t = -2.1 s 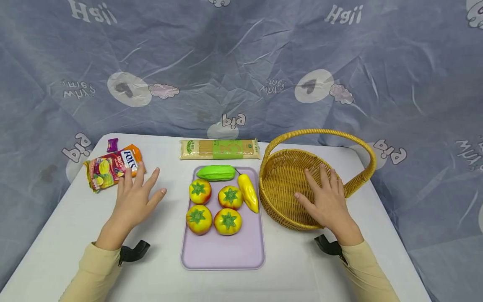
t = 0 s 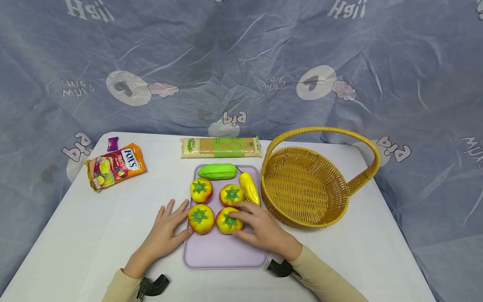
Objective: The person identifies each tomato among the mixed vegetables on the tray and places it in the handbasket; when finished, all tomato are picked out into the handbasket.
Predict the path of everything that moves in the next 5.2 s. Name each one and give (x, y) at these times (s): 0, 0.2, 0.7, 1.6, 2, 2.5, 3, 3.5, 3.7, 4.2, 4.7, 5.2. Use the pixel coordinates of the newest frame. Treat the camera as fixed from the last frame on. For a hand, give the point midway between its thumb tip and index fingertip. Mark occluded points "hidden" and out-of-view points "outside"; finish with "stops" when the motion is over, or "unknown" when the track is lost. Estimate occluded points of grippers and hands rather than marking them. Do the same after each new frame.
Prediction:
yellow-red toy tomato: (229, 221) (229, 221) (229, 221) (229, 220) (229, 220) (236, 216) (260, 197) (277, 184) (279, 181) (285, 180) (286, 181) (285, 186)
right hand: (236, 225) (236, 227) (236, 227) (236, 226) (236, 226) (244, 221) (269, 204) (285, 188) (287, 184) (292, 181) (294, 182) (293, 186)

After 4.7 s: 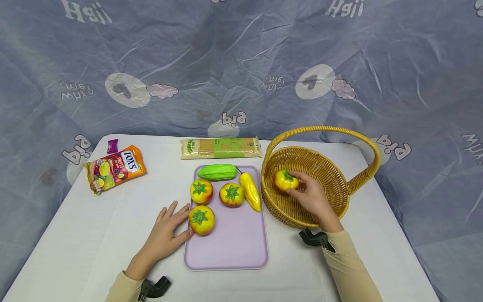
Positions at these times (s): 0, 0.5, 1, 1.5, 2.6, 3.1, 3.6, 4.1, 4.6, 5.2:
right hand: (295, 182) (293, 185) (294, 186) (293, 186) (293, 186) (294, 185) (295, 182) (281, 183) (249, 191) (235, 196)

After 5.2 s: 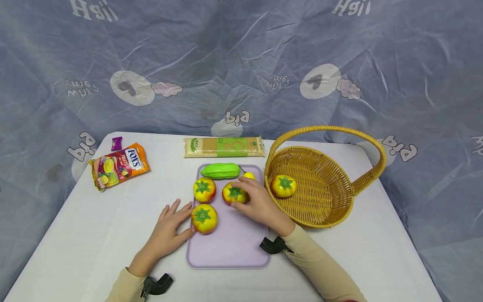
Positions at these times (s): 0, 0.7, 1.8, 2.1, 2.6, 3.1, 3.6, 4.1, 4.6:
yellow-red toy tomato: (235, 194) (231, 196) (227, 201) (227, 201) (226, 201) (226, 201) (236, 196) (260, 192) (285, 186)
right hand: (238, 195) (235, 201) (229, 206) (229, 206) (229, 207) (229, 206) (238, 201) (263, 198) (290, 191)

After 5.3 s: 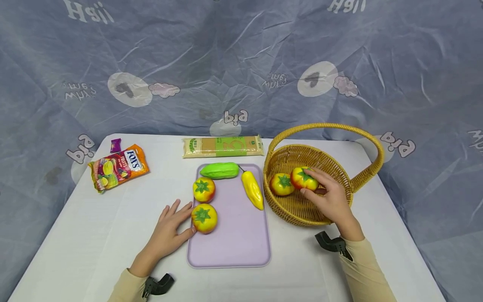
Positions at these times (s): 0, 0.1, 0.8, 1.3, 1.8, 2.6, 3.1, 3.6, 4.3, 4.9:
right hand: (309, 181) (309, 180) (314, 177) (314, 178) (314, 180) (316, 181) (316, 179) (317, 179) (315, 176) (265, 188)

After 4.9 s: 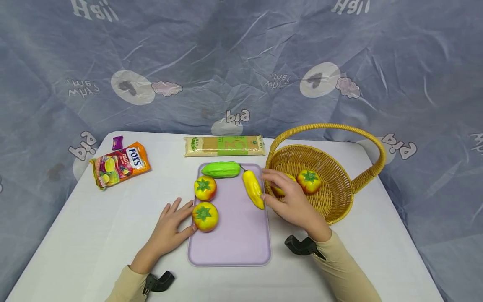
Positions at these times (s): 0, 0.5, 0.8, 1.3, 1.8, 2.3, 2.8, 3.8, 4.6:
yellow-red toy tomato: (205, 188) (205, 188) (205, 188) (205, 189) (205, 189) (205, 188) (206, 188) (215, 187) (257, 193)
right hand: (266, 188) (232, 192) (221, 188) (210, 187) (204, 190) unknown

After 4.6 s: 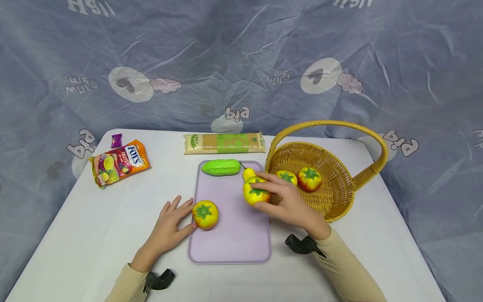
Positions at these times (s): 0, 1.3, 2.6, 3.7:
yellow-red toy tomato: (257, 191) (305, 192) (303, 198) (301, 199)
right hand: (258, 197) (308, 195) (304, 200) (309, 203)

